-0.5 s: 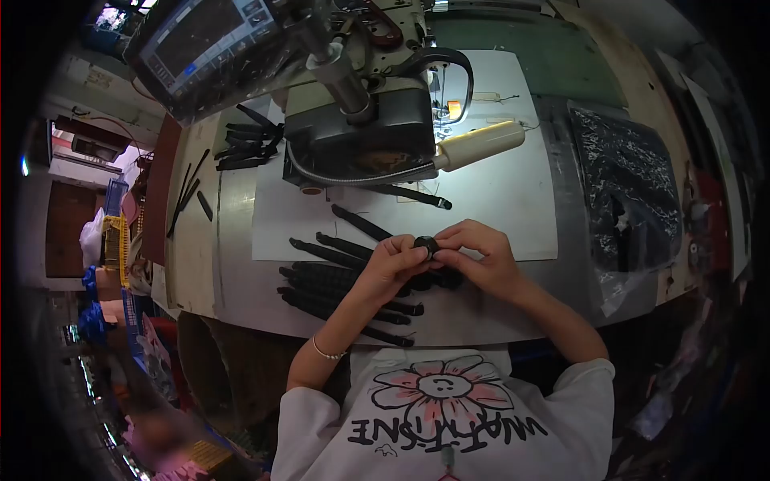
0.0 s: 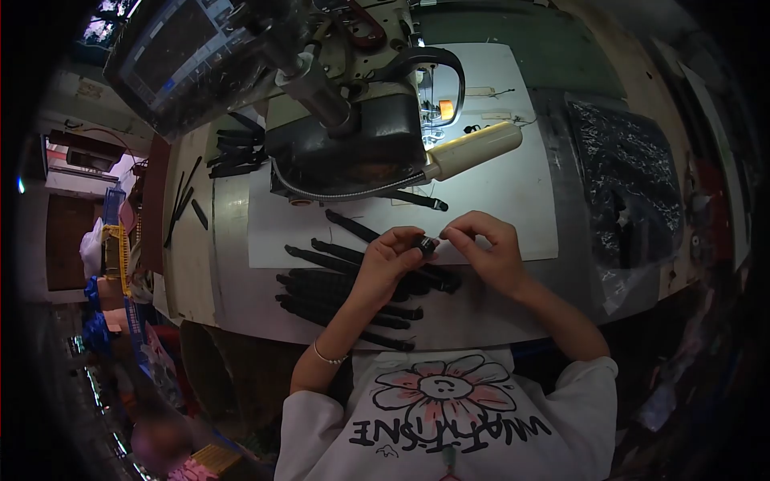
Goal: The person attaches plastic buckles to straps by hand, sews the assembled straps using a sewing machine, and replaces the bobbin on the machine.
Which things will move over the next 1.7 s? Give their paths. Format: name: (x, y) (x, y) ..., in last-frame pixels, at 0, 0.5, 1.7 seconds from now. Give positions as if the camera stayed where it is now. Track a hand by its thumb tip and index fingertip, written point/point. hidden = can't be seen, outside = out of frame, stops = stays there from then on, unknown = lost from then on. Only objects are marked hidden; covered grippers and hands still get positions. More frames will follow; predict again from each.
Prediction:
black strap with plastic buckle: (425, 245) (427, 252) (433, 280)
left hand: (419, 251)/(420, 231) (423, 262)/(405, 233) (428, 286)/(421, 257)
right hand: (449, 238)/(448, 232) (447, 248)/(444, 240) (445, 279)/(444, 271)

